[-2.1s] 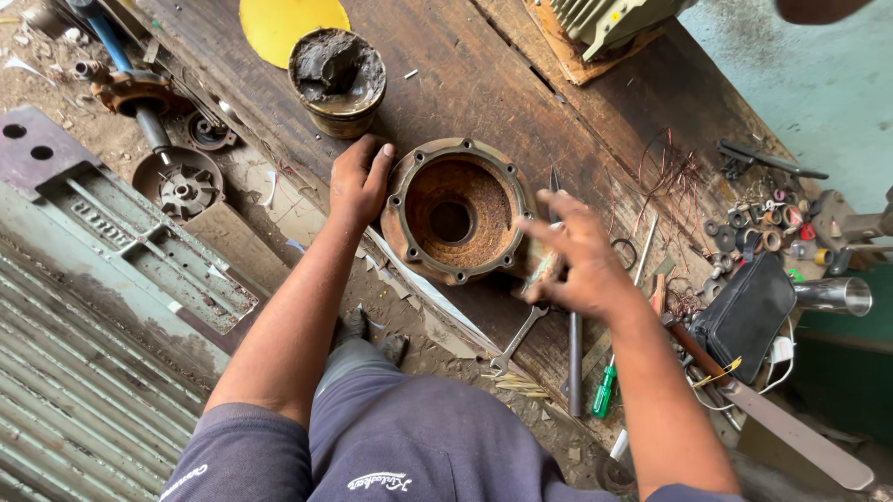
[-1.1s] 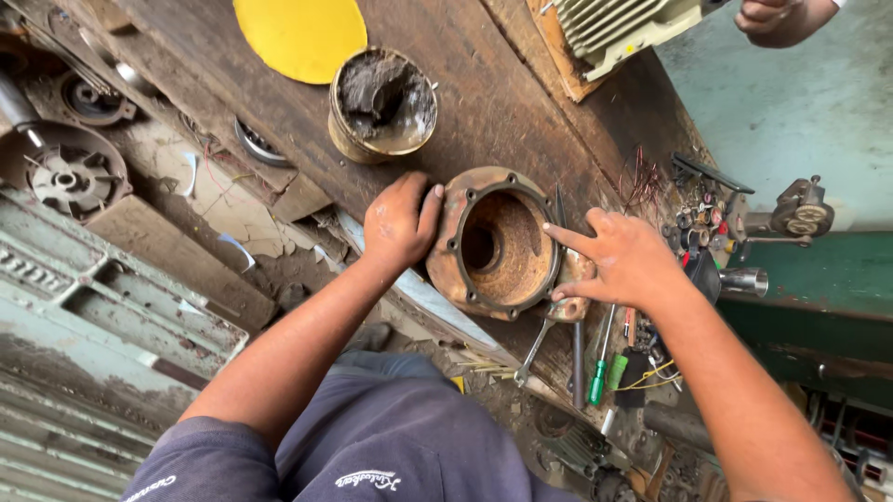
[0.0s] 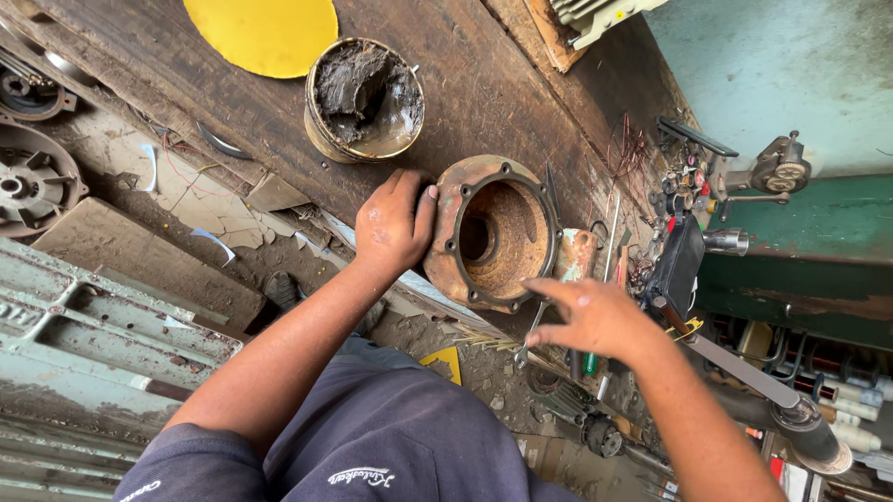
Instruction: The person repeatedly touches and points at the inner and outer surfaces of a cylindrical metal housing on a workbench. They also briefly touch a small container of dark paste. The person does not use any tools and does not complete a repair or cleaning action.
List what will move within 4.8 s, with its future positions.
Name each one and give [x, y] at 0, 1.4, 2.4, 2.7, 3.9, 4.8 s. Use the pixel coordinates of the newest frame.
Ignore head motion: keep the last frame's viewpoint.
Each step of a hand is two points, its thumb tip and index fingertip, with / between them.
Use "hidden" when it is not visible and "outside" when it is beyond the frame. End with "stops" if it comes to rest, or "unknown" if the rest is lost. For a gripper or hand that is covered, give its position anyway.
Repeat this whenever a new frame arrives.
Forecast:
rusty metal pump housing: [491, 234] [509, 211] [504, 215] stops
left hand: [432, 191]/[425, 185] [437, 204]/[421, 158] [371, 175]/[275, 46] [372, 159]/[307, 34] [451, 184]/[446, 148] [447, 182]/[445, 152]
right hand: [529, 342]/[526, 277] [636, 175]/[645, 143] [385, 197]/[404, 115] [372, 221]/[394, 139] [555, 297]/[549, 228] [559, 312]/[541, 250]

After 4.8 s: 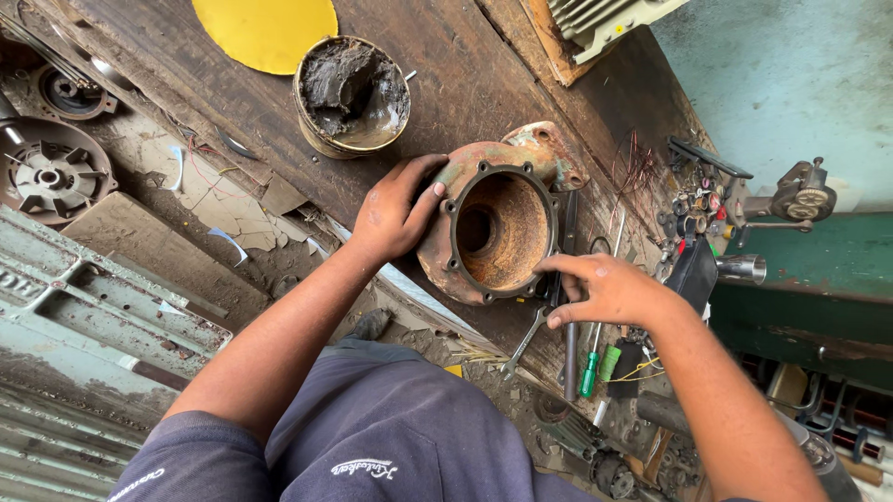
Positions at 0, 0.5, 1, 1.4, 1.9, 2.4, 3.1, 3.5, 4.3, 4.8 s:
left hand: [440, 186]/[440, 157] [441, 188]/[441, 157] [442, 188]/[443, 157] [444, 186]/[442, 156] [447, 185]/[444, 155] [446, 189]/[444, 157] [466, 144]/[468, 130] [423, 192]/[407, 167] [446, 207]/[431, 164] [446, 212]/[434, 168]
right hand: [551, 326]/[538, 263] [543, 312]/[544, 241] [536, 312]/[543, 240] [535, 324]/[538, 262] [536, 311]/[542, 251] [538, 305]/[548, 242] [577, 344]/[553, 288] [604, 311]/[568, 248] [548, 319]/[547, 235] [559, 339]/[556, 267]

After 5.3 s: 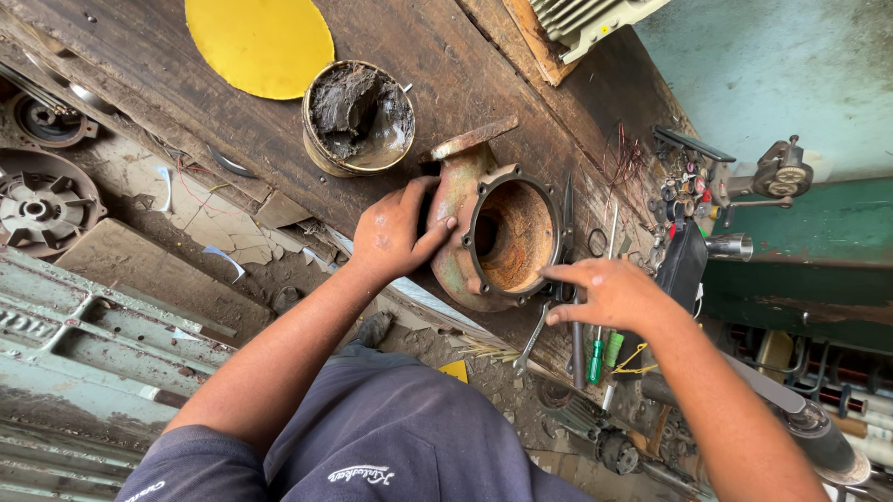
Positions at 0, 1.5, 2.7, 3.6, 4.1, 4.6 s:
left hand: [451, 220]/[435, 179] [455, 221]/[437, 180] [455, 227]/[435, 178] [485, 317]/[448, 224] [439, 257]/[417, 206] [380, 264]/[356, 231]
right hand: [548, 324]/[542, 266] [551, 297]/[559, 242] [555, 298]/[561, 236] [586, 312]/[591, 282] [591, 313]/[579, 266] [597, 181]/[616, 148]

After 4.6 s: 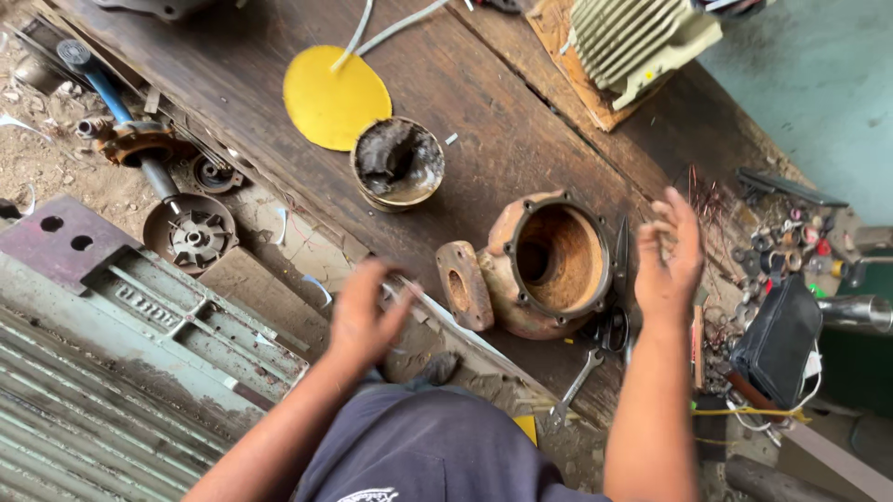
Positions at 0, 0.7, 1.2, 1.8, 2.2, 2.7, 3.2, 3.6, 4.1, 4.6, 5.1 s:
left hand: [422, 294]/[404, 262] [418, 209]/[364, 126] [418, 212]/[366, 127] [415, 208]/[363, 124] [407, 211]/[343, 153] [459, 221]/[457, 229] [460, 235]/[452, 239] [460, 234]/[452, 238] [461, 231]/[451, 237] [463, 228]/[452, 236] [467, 235]/[458, 240]
right hand: [642, 223]/[671, 190] [449, 247]/[453, 189] [441, 252]/[442, 191] [447, 249]/[437, 203] [601, 314]/[591, 254] [613, 341]/[609, 269] [615, 342]/[597, 275] [625, 337]/[602, 270] [612, 330]/[599, 266] [622, 312]/[613, 244] [615, 299]/[606, 228]

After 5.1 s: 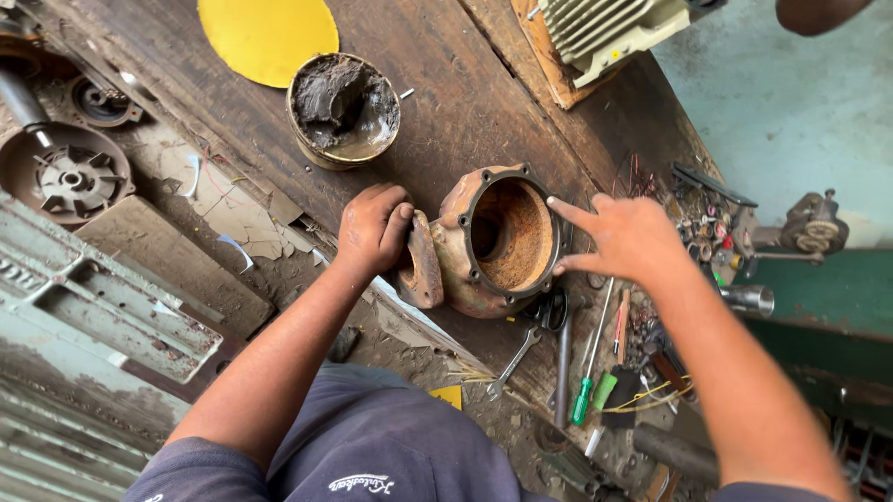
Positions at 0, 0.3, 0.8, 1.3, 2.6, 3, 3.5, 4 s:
left hand: [416, 202]/[405, 206] [423, 207]/[409, 209] [435, 221]/[417, 196] [438, 337]/[417, 252] [446, 273]/[448, 179] [447, 277]/[455, 189] [447, 276]/[457, 196] [450, 265]/[451, 195]
right hand: [558, 279]/[555, 207] [560, 282]/[554, 214] [549, 288]/[558, 226] [560, 327]/[567, 267] [534, 340]/[551, 282] [529, 344]/[548, 299] [538, 362]/[537, 323] [377, 220]/[388, 142]

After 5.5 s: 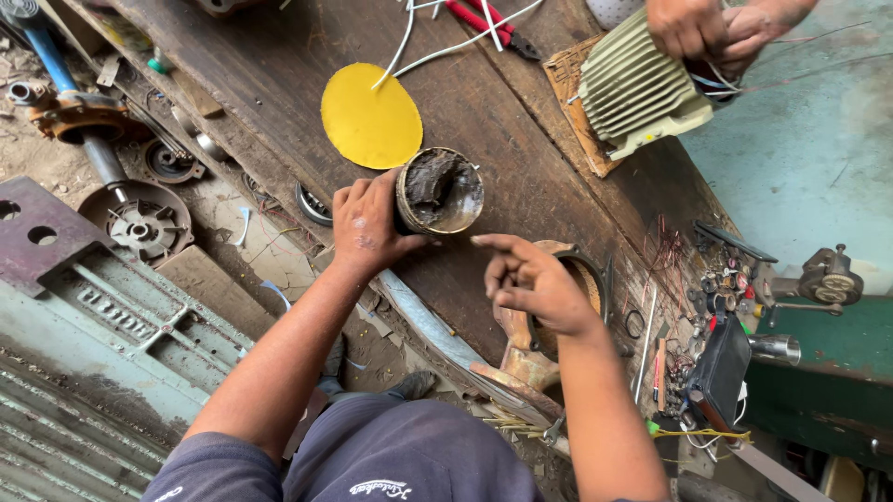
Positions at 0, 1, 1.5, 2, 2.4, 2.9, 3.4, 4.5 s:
rusty metal pump housing: [555, 300] [558, 311] [564, 315] [554, 318] [575, 318] [562, 316] stops
left hand: [437, 241]/[405, 156] [548, 224]/[559, 222] [510, 203]/[540, 225] [443, 273]/[459, 262] [504, 297]/[507, 250] [511, 297]/[515, 261] [515, 300]/[517, 261] [517, 303]/[516, 261]
right hand: [498, 301]/[478, 243] [554, 429]/[559, 398] [576, 433]/[553, 382] [627, 408]/[600, 364] [594, 412]/[609, 345] [613, 401]/[601, 333] [603, 406]/[596, 348] [585, 409]/[590, 357]

